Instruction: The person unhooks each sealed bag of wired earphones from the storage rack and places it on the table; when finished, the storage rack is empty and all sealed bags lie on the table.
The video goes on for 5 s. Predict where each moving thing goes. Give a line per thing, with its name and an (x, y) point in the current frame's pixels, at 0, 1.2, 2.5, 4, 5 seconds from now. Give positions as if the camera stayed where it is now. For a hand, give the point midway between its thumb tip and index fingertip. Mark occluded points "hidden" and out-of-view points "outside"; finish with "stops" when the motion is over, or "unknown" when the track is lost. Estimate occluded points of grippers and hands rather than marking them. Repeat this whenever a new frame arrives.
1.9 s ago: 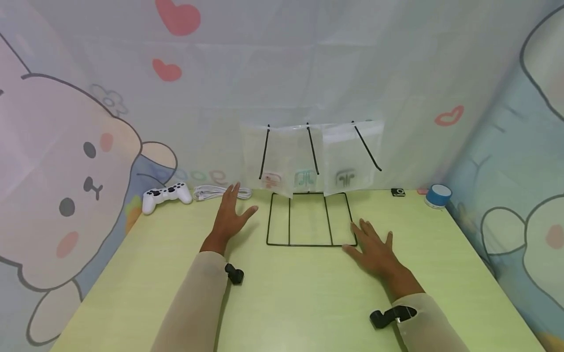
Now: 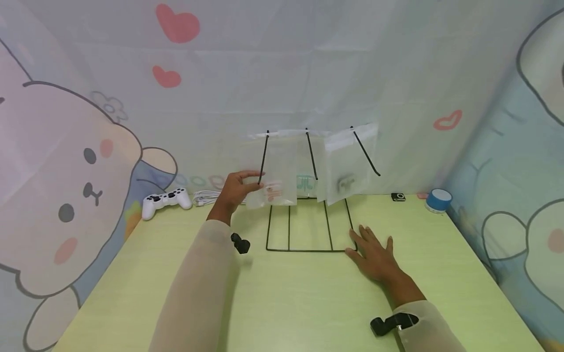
sealed bag of pink earphones: (271, 169) (261, 179) (248, 195) (247, 214) (248, 224)
left hand: (263, 180) (254, 187) (244, 201) (239, 222) (240, 227)

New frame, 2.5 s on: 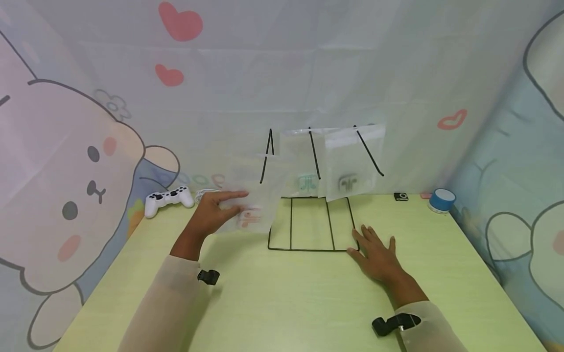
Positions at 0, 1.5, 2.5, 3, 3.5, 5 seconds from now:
sealed bag of pink earphones: (250, 194) (250, 213) (250, 224) (249, 223) (233, 228) (237, 240)
left hand: (247, 200) (241, 221) (242, 226) (241, 222) (230, 225) (229, 234)

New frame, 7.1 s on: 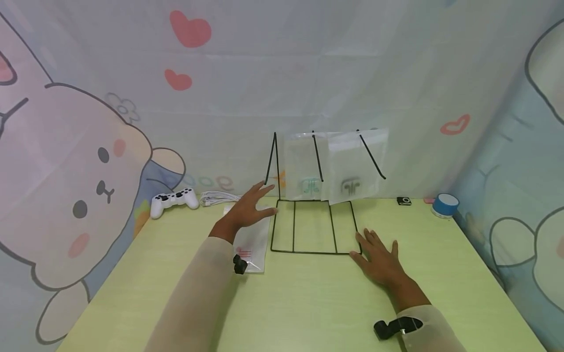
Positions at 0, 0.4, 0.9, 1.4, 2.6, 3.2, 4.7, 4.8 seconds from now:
sealed bag of teal earphones: (308, 167) (308, 167) (308, 167) (309, 168) (299, 175) (297, 177) (295, 190) (295, 191)
left hand: (274, 196) (284, 185) (295, 180) (304, 185) (295, 186) (289, 187) (286, 204) (286, 205)

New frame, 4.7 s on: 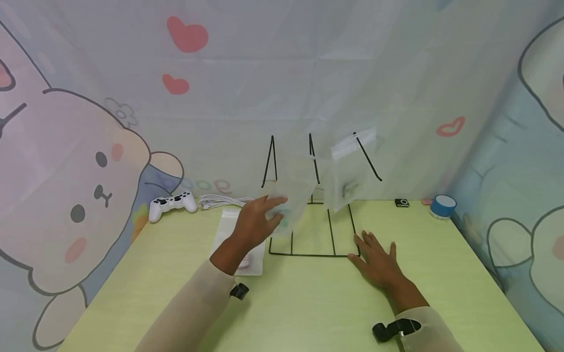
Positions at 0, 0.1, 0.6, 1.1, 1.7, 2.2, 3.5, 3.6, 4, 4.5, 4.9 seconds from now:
sealed bag of teal earphones: (293, 193) (293, 194) (294, 201) (299, 212) (305, 217) (310, 221) (306, 232) (304, 233) (293, 233) (283, 231) (273, 230)
left hand: (284, 206) (283, 207) (283, 214) (286, 223) (291, 231) (296, 235) (292, 242) (291, 241) (284, 237) (275, 234) (267, 233)

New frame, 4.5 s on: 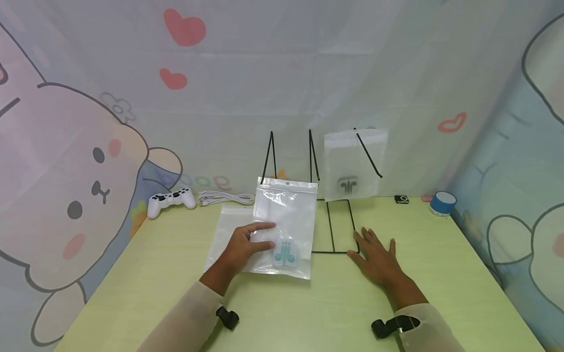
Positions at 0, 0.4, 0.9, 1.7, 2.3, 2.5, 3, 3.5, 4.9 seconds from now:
sealed bag of teal earphones: (282, 228) (272, 227) (254, 226) (221, 224) (202, 228) (199, 230) (190, 234) (187, 237) (190, 240)
left hand: (275, 231) (266, 230) (249, 228) (218, 225) (200, 227) (197, 228) (191, 231) (186, 234) (192, 232)

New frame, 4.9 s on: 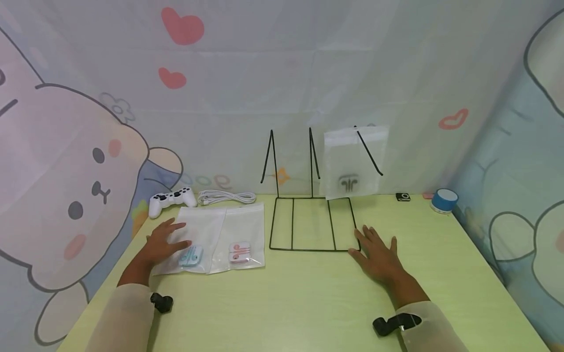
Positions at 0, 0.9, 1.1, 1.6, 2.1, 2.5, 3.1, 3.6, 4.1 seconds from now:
left hand: (193, 231) (240, 223) (256, 225) (278, 226) (292, 225) (295, 229) stops

